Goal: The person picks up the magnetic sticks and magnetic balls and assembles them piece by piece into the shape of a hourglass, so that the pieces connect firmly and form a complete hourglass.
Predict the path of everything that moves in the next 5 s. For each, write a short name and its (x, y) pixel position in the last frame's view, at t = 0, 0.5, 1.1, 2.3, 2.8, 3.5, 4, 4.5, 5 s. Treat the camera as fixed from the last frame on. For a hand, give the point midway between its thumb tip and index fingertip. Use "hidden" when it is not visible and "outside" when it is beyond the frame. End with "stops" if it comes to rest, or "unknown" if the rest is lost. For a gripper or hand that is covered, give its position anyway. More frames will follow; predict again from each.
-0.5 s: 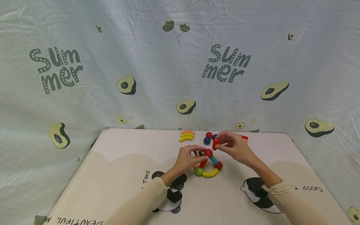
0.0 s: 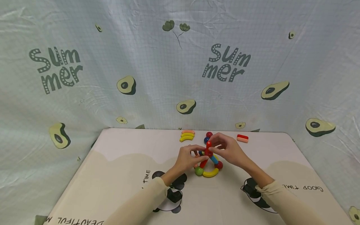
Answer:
pink straight magnetic stick: (242, 139) (242, 139) hidden (242, 140) (242, 141) (242, 144) (238, 142) (231, 142) (223, 143)
right hand: (207, 146) (206, 145) (217, 138) (239, 139) (238, 142) (237, 144) (234, 141) (228, 141) (221, 141)

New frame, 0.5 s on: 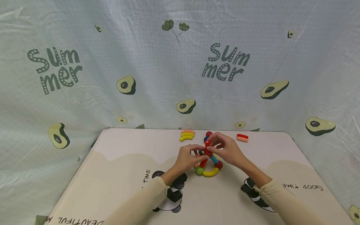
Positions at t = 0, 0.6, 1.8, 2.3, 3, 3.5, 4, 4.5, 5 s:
pink straight magnetic stick: (242, 139) hidden (242, 139) (241, 141) (242, 143) (238, 142) (231, 142) (223, 142) (217, 144)
right hand: (205, 145) (217, 137) (239, 138) (238, 142) (237, 143) (234, 141) (228, 141) (221, 141) (216, 143)

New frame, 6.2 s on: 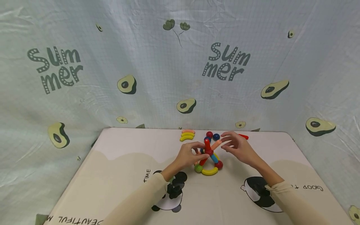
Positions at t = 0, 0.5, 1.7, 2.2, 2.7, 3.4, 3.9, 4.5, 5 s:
dark blue magnetic ball: (217, 137) (217, 137) (216, 137) (219, 138) (224, 134) (223, 138) stops
right hand: (219, 142) (218, 136) (215, 137) (216, 138) (220, 135) (221, 139) stops

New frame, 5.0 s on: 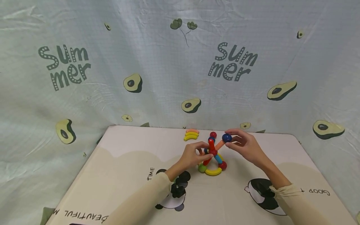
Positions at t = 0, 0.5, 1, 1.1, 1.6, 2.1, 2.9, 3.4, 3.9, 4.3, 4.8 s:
multicolored magnetic stick and ball structure: (213, 162) (212, 162) (213, 163) (214, 163) (221, 165) stops
pink straight magnetic stick: (220, 145) (220, 145) (221, 145) (222, 146) (229, 147) stops
dark blue magnetic ball: (227, 138) (227, 138) (228, 139) (230, 139) (238, 141) stops
dark blue magnetic ball: (211, 139) (211, 139) (211, 139) (211, 139) (211, 139) (211, 139) (212, 140) (212, 140) (213, 134) (216, 137) (220, 139)
left hand: (209, 151) (209, 151) (210, 151) (211, 152) (216, 152) (209, 138) (211, 139) (211, 140) (211, 134) (215, 136) (220, 139)
right hand: (224, 139) (221, 140) (217, 149) (217, 149) (223, 152) stops

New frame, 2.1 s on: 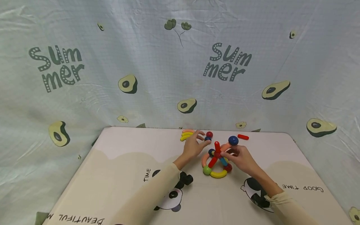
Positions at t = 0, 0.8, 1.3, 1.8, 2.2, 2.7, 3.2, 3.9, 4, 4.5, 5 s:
dark blue magnetic ball: (208, 139) (208, 140) (208, 140) (209, 134) (211, 137) (216, 139) stops
left hand: (205, 138) (207, 139) (207, 140) (207, 134) (211, 136) (215, 139) (215, 139) (214, 140) (214, 140) (198, 133) (183, 135)

